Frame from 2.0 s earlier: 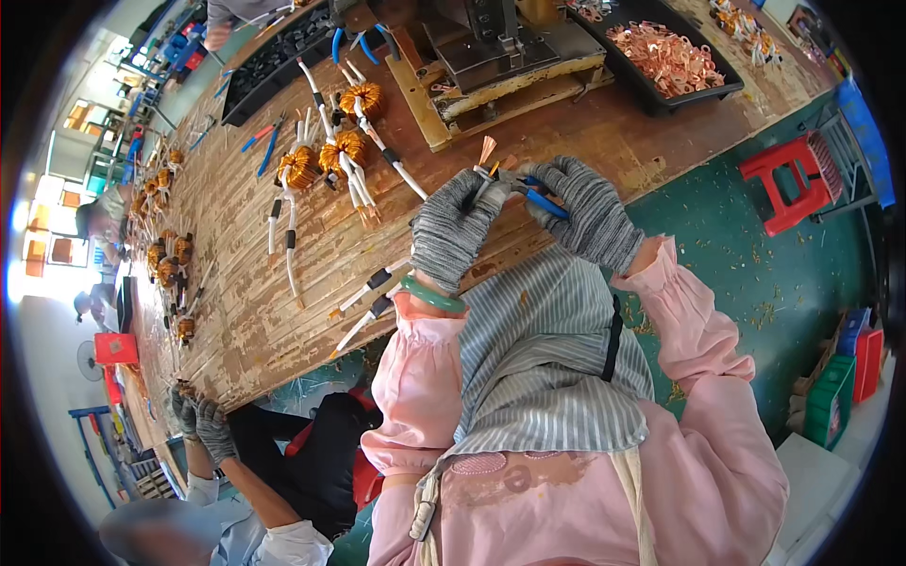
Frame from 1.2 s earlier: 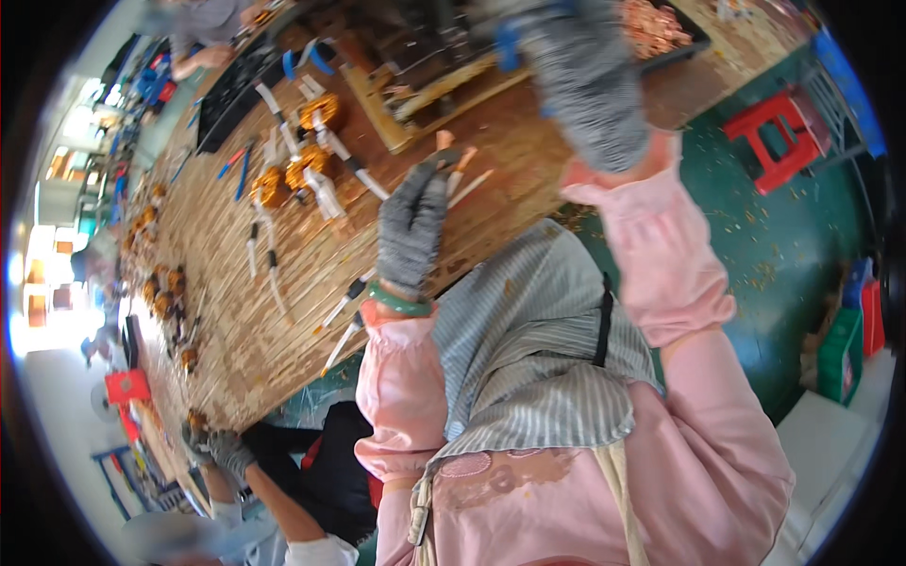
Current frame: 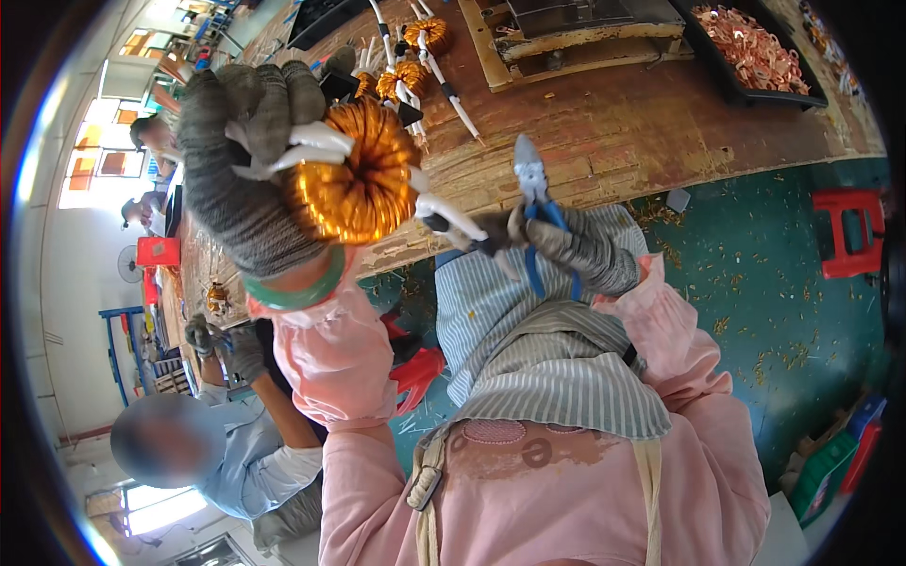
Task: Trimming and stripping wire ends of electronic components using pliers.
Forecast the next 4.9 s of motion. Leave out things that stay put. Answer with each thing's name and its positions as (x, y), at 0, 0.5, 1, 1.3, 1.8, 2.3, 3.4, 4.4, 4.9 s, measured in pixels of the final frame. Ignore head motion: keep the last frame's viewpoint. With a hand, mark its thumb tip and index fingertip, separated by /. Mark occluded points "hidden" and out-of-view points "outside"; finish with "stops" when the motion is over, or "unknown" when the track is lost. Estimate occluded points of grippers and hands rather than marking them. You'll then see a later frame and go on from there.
blue-handled cutting pliers: (539, 209) (603, 167) (676, 93) (703, 108) (681, 133) (586, 137) (570, 137) (554, 105) (562, 121)
copper toroidal coil with white leads: (354, 173) (438, 197) (428, 179) (413, 183) (421, 180) stops
left hand: (190, 119)/(239, 121) (363, 189)/(379, 180) (404, 207)/(391, 191) (534, 168)/(526, 140) (510, 132)/(514, 119) (513, 137)/(516, 125) (516, 138)/(515, 123) (493, 129)/(507, 122) (531, 123)/(508, 146)
right hand: (526, 232)/(512, 224) (609, 172)/(589, 185) (674, 91)/(656, 101) (691, 114)/(681, 119) (657, 143)/(662, 134) (602, 164)/(609, 116) (578, 154)/(594, 126) (561, 124)/(562, 85) (555, 142)/(564, 112)

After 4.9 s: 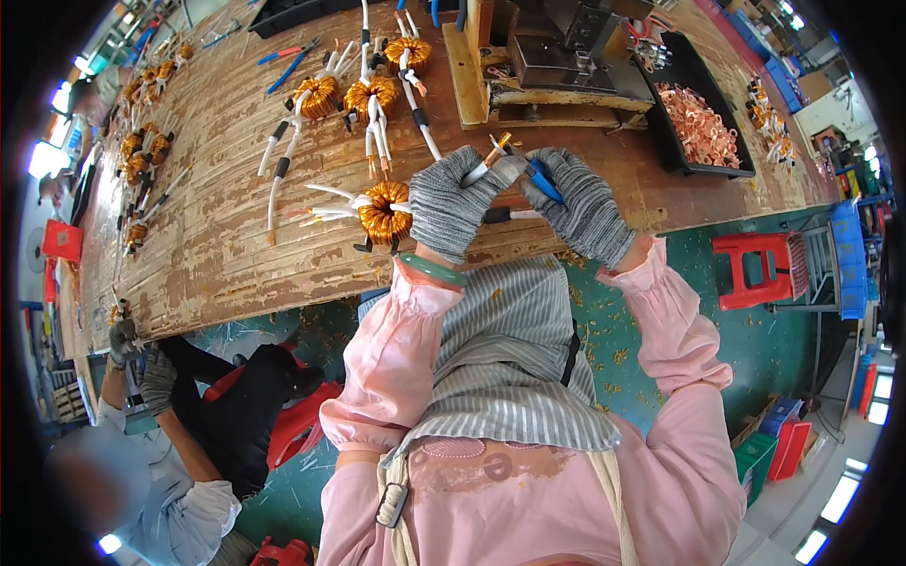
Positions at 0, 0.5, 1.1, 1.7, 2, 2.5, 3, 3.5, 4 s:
blue-handled cutting pliers: (534, 171) (637, 192) (599, 249) (590, 226) (583, 213) (576, 218) (584, 194) (586, 205) (645, 195)
copper toroidal coil with white leads: (386, 211) (389, 203) (399, 212) (407, 208) (402, 210) (411, 210) (405, 200) (405, 208) (413, 203)
left hand: (514, 170)/(483, 186) (513, 185)/(529, 170) (556, 208)/(558, 196) (555, 199)/(558, 187) (553, 205)/(557, 193) (550, 206)/(554, 194) (533, 182)/(538, 197) (560, 201)/(557, 203) (581, 184)/(577, 173)
right hand: (525, 190)/(536, 163) (624, 209)/(626, 198) (598, 269)/(614, 251) (590, 245)/(604, 216) (590, 237)/(609, 198) (578, 229)/(591, 211) (588, 188)/(600, 153) (573, 224)/(580, 202) (633, 201)/(618, 189)

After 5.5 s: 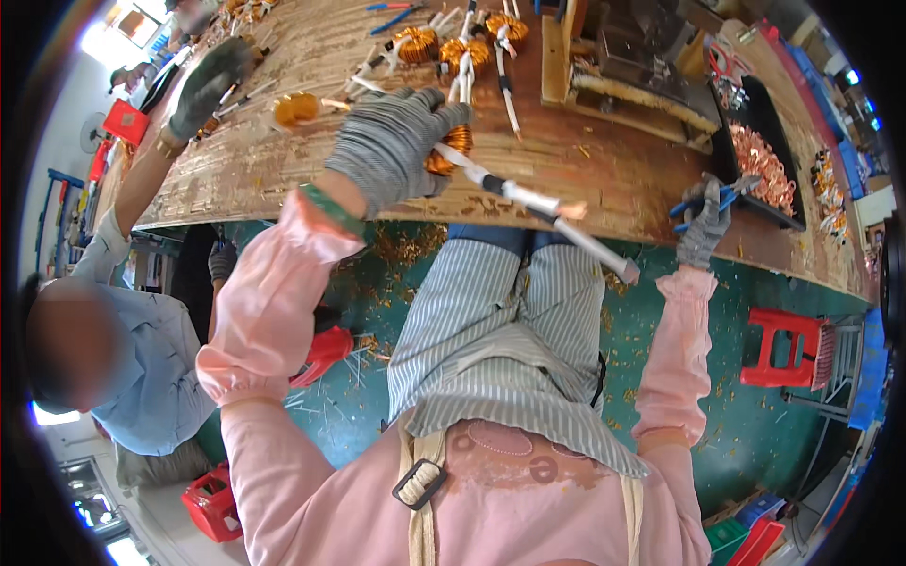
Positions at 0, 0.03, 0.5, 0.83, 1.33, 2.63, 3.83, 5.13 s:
blue-handled cutting pliers: (719, 200) (721, 194) (721, 211) (723, 216) (723, 204) (727, 217) (725, 212) (716, 190)
copper toroidal coil with white leads: (444, 146) (438, 129) (456, 8) outside stops
copper toroidal coil with white leads: hidden hidden (319, 136) (319, 136) (316, 144) (426, 5) stops
copper toroidal coil with white leads: hidden hidden (241, 53) (241, 53) (241, 53) (241, 53) (267, 57) (488, 160)
left hand: (436, 169)/(458, 112) (425, 154)/(450, 95) (421, 3)/outside (228, 60)/(252, 46) (325, 174)/(316, 121) (359, 6)/outside (269, 79)/(253, 56) (539, 166)/(551, 155)
right hand: (713, 178)/(705, 172) (713, 178)/(705, 172) (715, 198)/(708, 190) (723, 200)/(715, 192) (717, 191)/(710, 184) (724, 203)/(717, 195) (719, 200)/(713, 199) (694, 186)/(694, 178)

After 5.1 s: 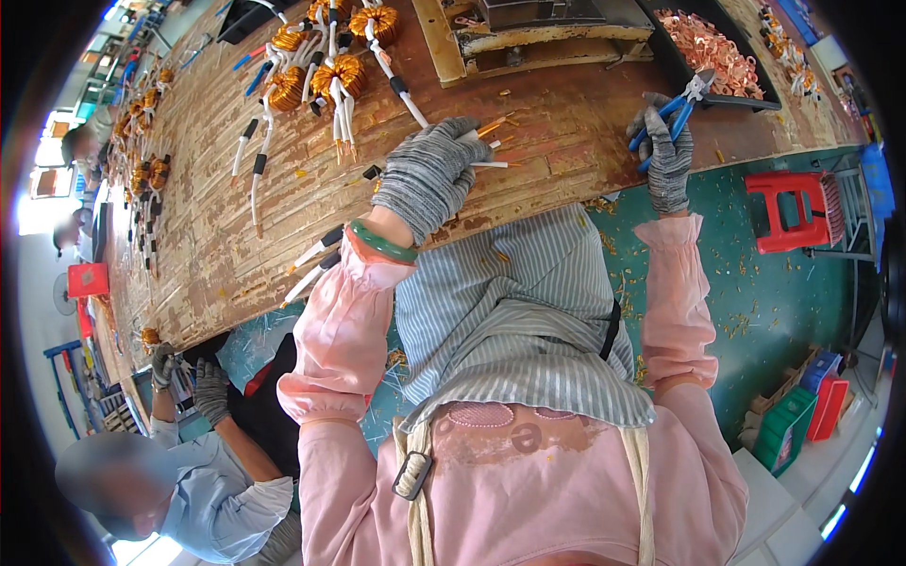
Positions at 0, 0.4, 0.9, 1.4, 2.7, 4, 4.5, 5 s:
blue-handled cutting pliers: (677, 108) (661, 112) (530, 143) (521, 133) (525, 157) (522, 134) (510, 128) (503, 140)
copper toroidal coil with white leads: (413, 192) (411, 201) (403, 197) (397, 192) (395, 206) (409, 207) (397, 209) (409, 202)
left hand: (474, 162)/(482, 143) (463, 148)/(464, 135) (459, 140)/(454, 126) (470, 136)/(470, 118) (474, 142)/(476, 130) (468, 144)/(468, 131) (453, 173)/(459, 152) (446, 161)/(456, 144)
right hand: (651, 112)/(648, 100) (631, 125)/(633, 106) (538, 172)/(548, 119) (532, 161)/(547, 117) (522, 185)/(524, 179) (543, 151)/(543, 100) (526, 135)/(493, 82) (512, 173)/(498, 133)

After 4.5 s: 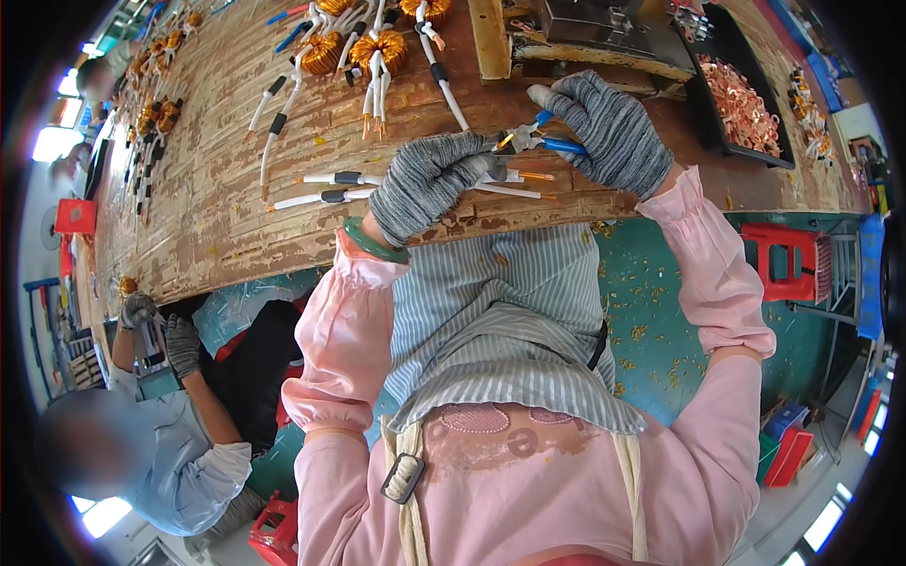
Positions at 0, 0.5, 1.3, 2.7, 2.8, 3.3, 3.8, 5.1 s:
blue-handled cutting pliers: (542, 137) (533, 147) (539, 152) (347, 1) outside (634, 122) (700, 165) (553, 157)
copper toroidal coil with white leads: (428, 195) (440, 195) (441, 194) (449, 194) (450, 191) (438, 186) (432, 186) (397, 172)
left hand: (482, 170)/(490, 150) (478, 157)/(490, 142) (516, 152)/(497, 144) (519, 162)/(519, 155) (504, 162)/(506, 157) (502, 189)/(493, 156) (509, 166)/(478, 153) (461, 126)/(448, 120)
right hand: (555, 147)/(537, 89) (536, 181)/(528, 140) (531, 170)/(533, 133) (393, 33)/outside (323, 23)/outside (638, 136)/(650, 116) (688, 167)/(674, 157) (553, 186)/(574, 146)

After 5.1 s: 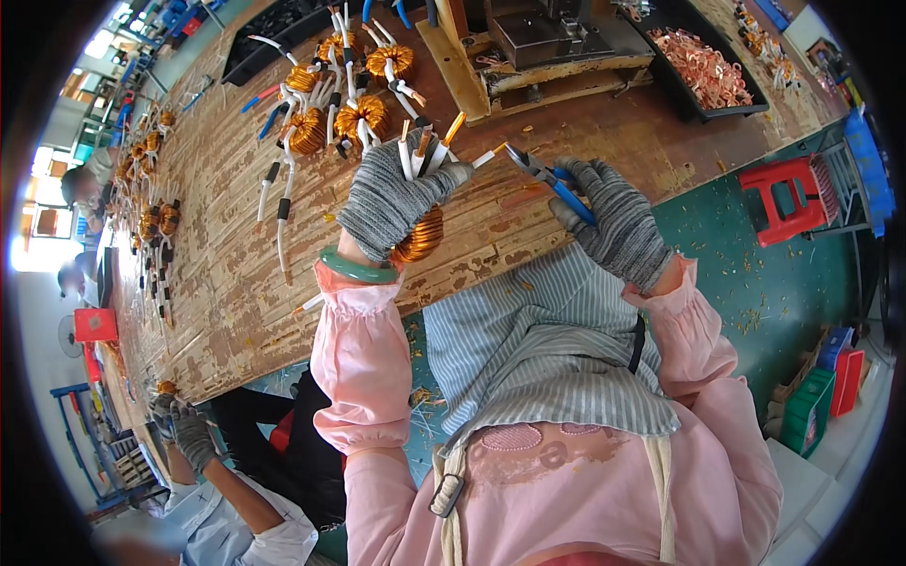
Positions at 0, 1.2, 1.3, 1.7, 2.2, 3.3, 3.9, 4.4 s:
blue-handled cutting pliers: (552, 180) (520, 168) (524, 165) (525, 179) (548, 154) (521, 185) (531, 150) (570, 149)
left hand: (463, 176)/(448, 173) (465, 158)/(461, 155) (468, 155)/(467, 149) (477, 161)/(473, 155) (486, 158)/(462, 158) (461, 161)/(463, 161) (465, 168)/(464, 162) (500, 177)/(499, 178)
right hand: (560, 207)/(568, 164) (526, 197)/(524, 193) (522, 196)/(521, 185) (528, 208)/(522, 218) (554, 167)/(544, 149) (517, 209)/(529, 186) (558, 157)/(543, 126) (599, 154)/(579, 117)

